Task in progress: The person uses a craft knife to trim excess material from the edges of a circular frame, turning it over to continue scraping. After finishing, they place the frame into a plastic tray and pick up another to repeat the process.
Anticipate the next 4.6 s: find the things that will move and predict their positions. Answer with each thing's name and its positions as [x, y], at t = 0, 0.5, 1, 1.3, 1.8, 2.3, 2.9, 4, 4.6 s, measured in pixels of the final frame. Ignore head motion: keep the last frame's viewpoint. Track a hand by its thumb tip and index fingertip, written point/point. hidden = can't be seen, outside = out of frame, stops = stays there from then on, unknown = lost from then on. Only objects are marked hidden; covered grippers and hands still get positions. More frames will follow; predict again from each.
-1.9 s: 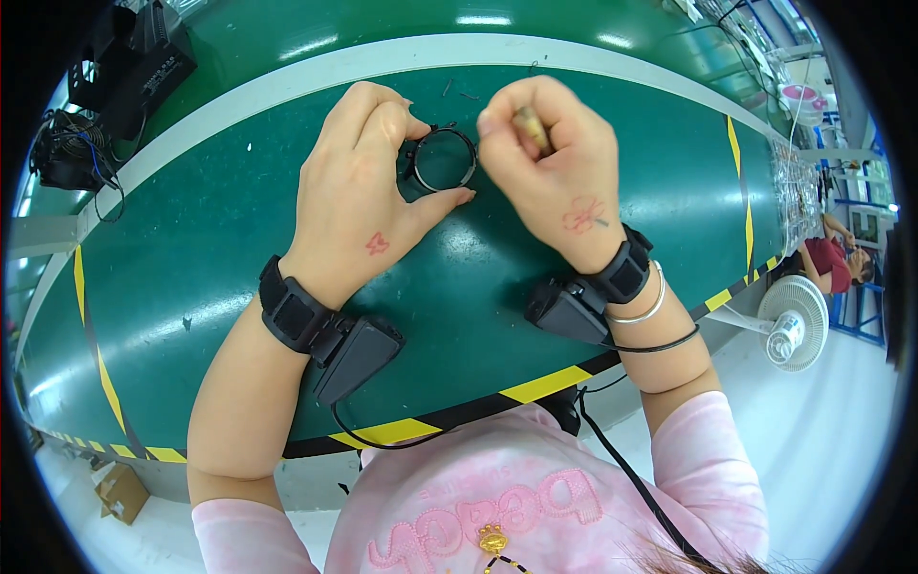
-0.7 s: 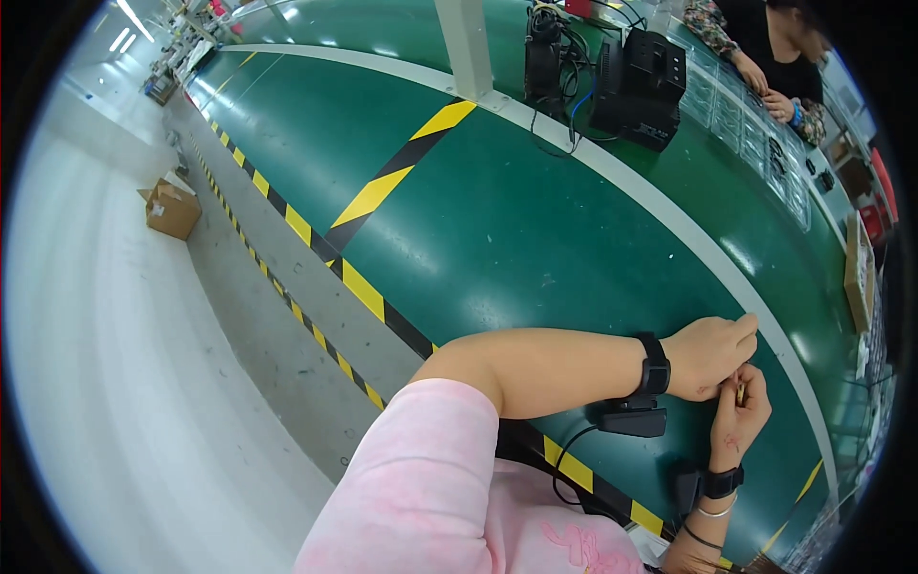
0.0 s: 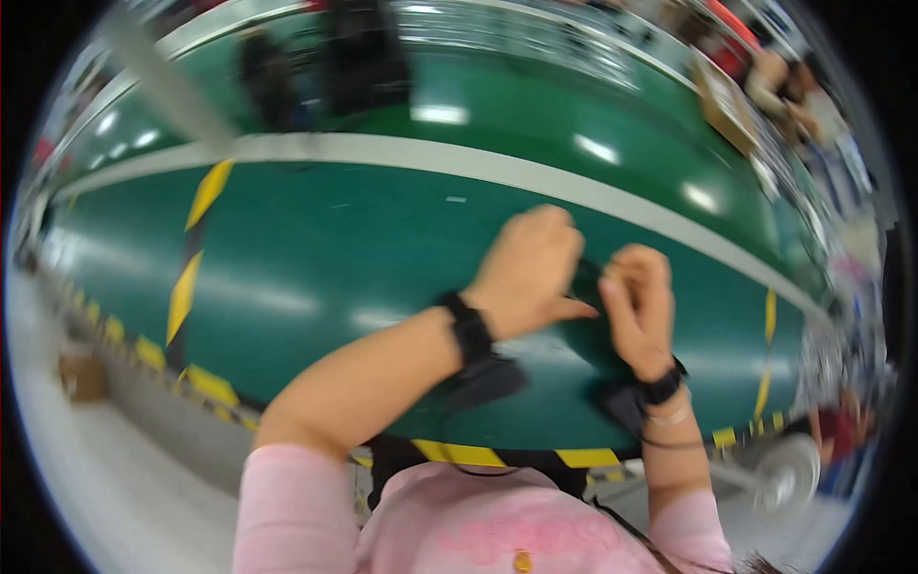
left hand: [582, 311]/[567, 257] [560, 316]/[581, 257] [556, 313]/[576, 263] stops
right hand: [600, 279]/[615, 257] [583, 300]/[581, 287] [576, 309]/[571, 298] [575, 309]/[571, 300] [573, 299]/[570, 291] [578, 307]/[574, 299] [577, 307]/[575, 299] unknown

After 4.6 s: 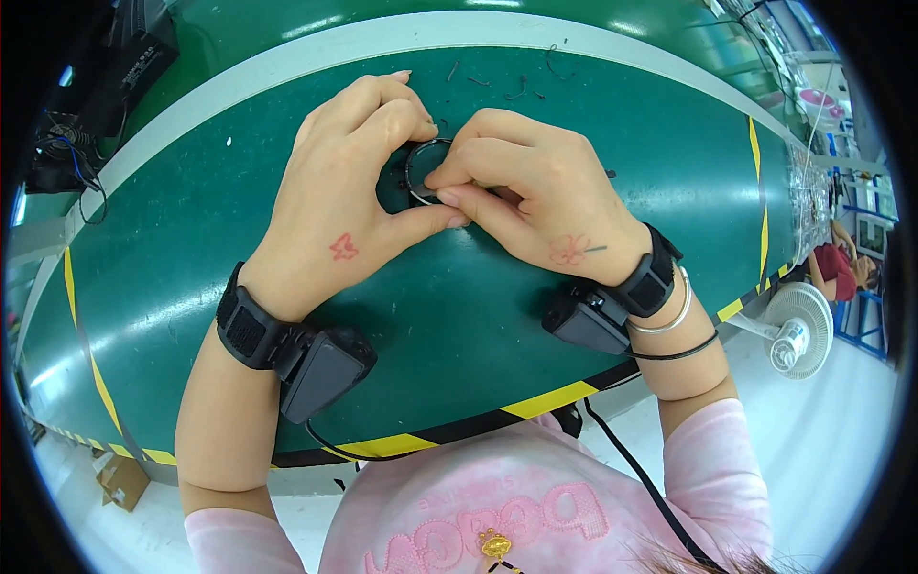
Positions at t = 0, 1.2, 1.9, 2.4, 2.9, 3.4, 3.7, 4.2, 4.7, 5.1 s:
left hand: [432, 206]/[422, 137] [436, 212]/[451, 132] [436, 208]/[453, 134] [438, 208]/[453, 137] [438, 206]/[453, 135] [440, 202]/[454, 135] [439, 203]/[454, 136] [433, 199]/[453, 135] [429, 189]/[451, 130] [428, 184]/[457, 112]
right hand: [457, 192]/[447, 184] [459, 196]/[443, 187] [454, 195]/[438, 185] [456, 192]/[439, 183] [459, 188]/[442, 178] [451, 190]/[438, 180] [458, 184]/[442, 174] [450, 186]/[435, 178] [446, 185]/[438, 175] [444, 172]/[431, 162]

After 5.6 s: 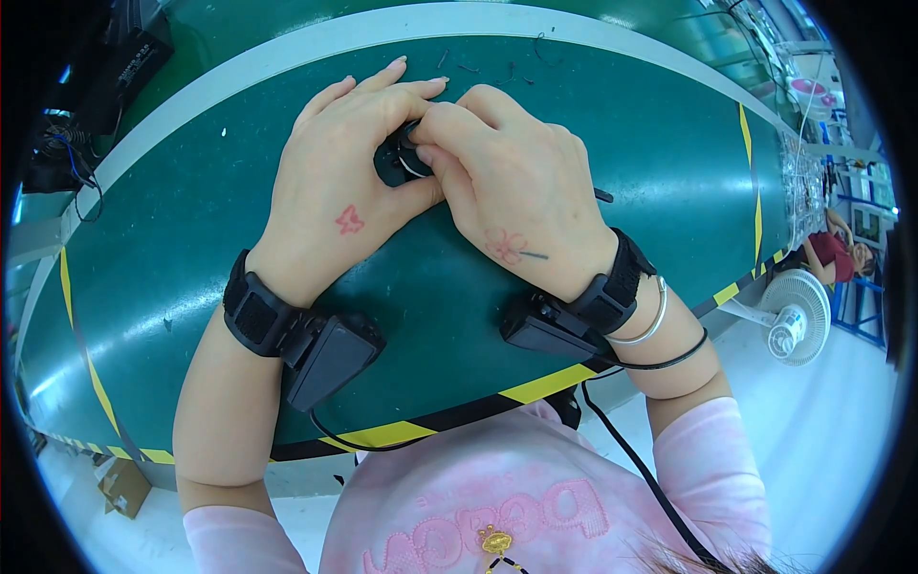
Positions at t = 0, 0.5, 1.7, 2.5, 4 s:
black circular watch frame with silver rim: [415, 148] [412, 146] [430, 131] [397, 148] [408, 136]
craft knife with yellowish grip: [498, 165] [482, 152] [544, 113] [576, 98] [487, 99]
left hand: [431, 168]/[437, 107] [430, 161]/[429, 110] [450, 174]/[429, 92] [419, 179]/[384, 116] [415, 172]/[394, 103]
right hand: [435, 150]/[426, 141] [427, 157]/[419, 129] [474, 91]/[484, 90] [542, 65]/[558, 72] [462, 98]/[467, 81]

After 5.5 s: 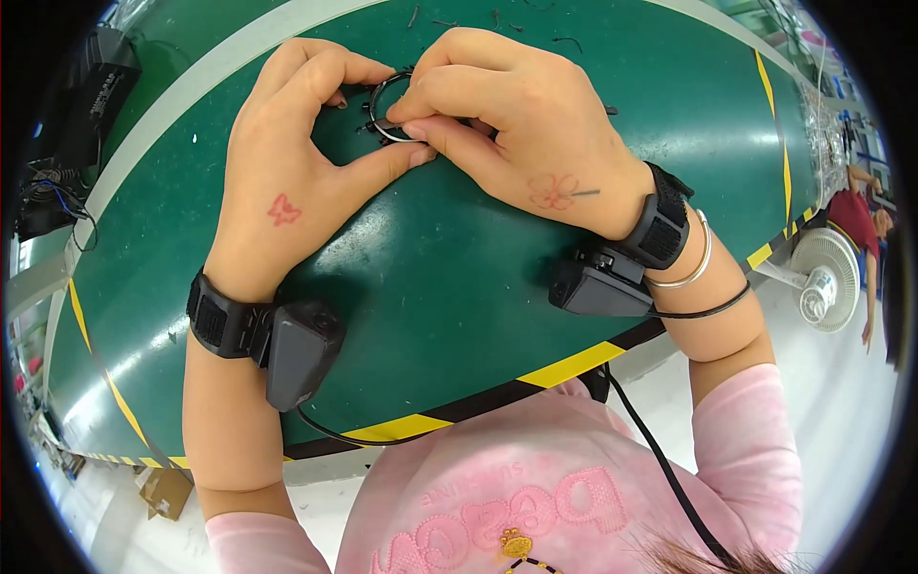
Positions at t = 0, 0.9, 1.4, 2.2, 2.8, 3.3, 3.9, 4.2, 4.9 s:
craft knife with yellowish grip: [485, 126] [487, 115] [484, 111] [476, 102] [482, 117] [481, 126] [479, 122] [476, 114] [467, 103]
right hand: [423, 125]/[406, 114] [415, 105]/[406, 102] [411, 115]/[407, 108] [419, 100]/[411, 97] [423, 125]/[409, 119] [413, 130]/[411, 133] [416, 121]/[403, 115] [412, 110]/[400, 104] [408, 102]/[406, 91]

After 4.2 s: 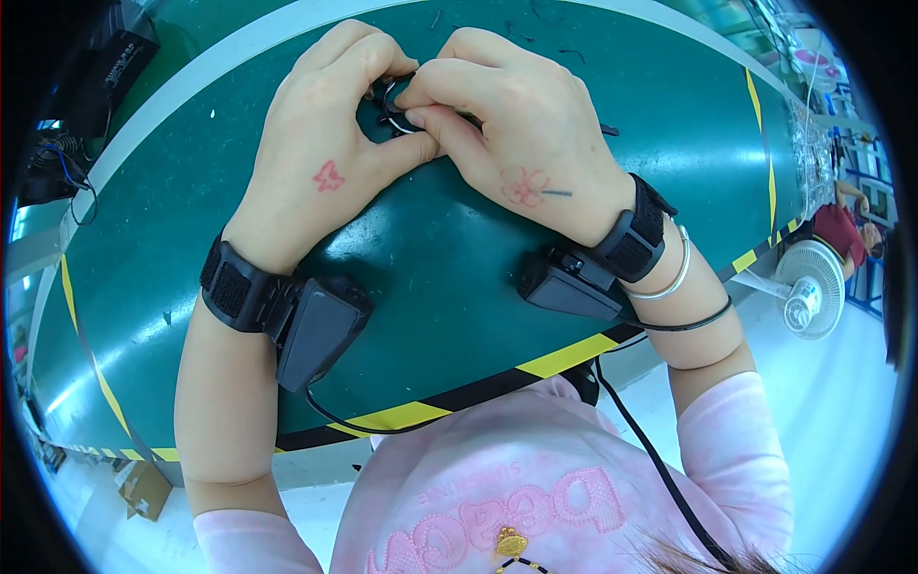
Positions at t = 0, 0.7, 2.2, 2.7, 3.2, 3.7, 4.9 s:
craft knife with yellowish grip: [485, 115] [477, 104] [522, 65] [498, 125] [495, 132] [485, 130] [482, 122]
left hand: [416, 127]/[404, 80] [422, 126]/[401, 82] [437, 140]/[397, 60] [417, 163]/[421, 70] [410, 157]/[417, 79] [406, 149]/[409, 84] [413, 150]/[397, 90]
right hand: [425, 107]/[415, 100] [423, 99]/[422, 89] [473, 64]/[484, 38] [448, 132]/[435, 120] [441, 142]/[430, 130] [427, 137]/[422, 126] [423, 124]/[419, 118]

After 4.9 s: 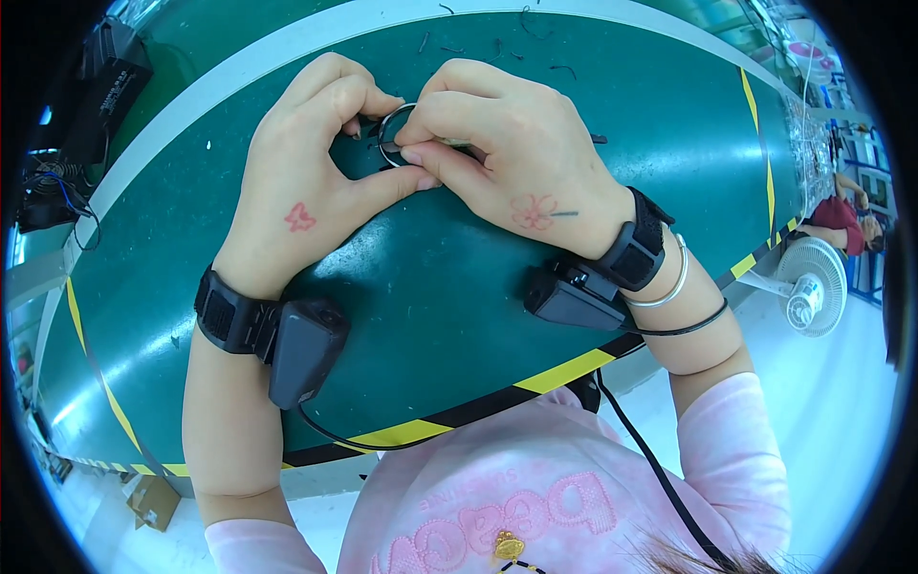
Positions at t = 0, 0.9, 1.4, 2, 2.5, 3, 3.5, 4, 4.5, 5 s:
black circular watch frame with silver rim: [407, 136] [408, 130] [407, 128] [409, 131] [411, 127] [412, 128] [413, 127] [413, 131] [417, 117] [422, 113]
craft knife with yellowish grip: [476, 145] [474, 134] [478, 129] [470, 137] [473, 121] [470, 137] [470, 134] [468, 128] [530, 81] [535, 84]
left hand: [409, 174]/[391, 116] [423, 164]/[381, 117] [418, 159]/[378, 116] [420, 160]/[380, 116] [413, 160]/[384, 110] [414, 157]/[387, 108] [410, 153]/[385, 108] [419, 161]/[383, 112] [428, 161]/[384, 98] [432, 158]/[387, 87]
right hand: [418, 148]/[413, 143] [421, 129]/[419, 126] [423, 123]/[420, 121] [423, 128]/[419, 126] [428, 119]/[423, 116] [427, 137]/[415, 128] [427, 135]/[418, 128] [425, 126]/[420, 118] [476, 57]/[481, 31] [484, 58]/[487, 31]

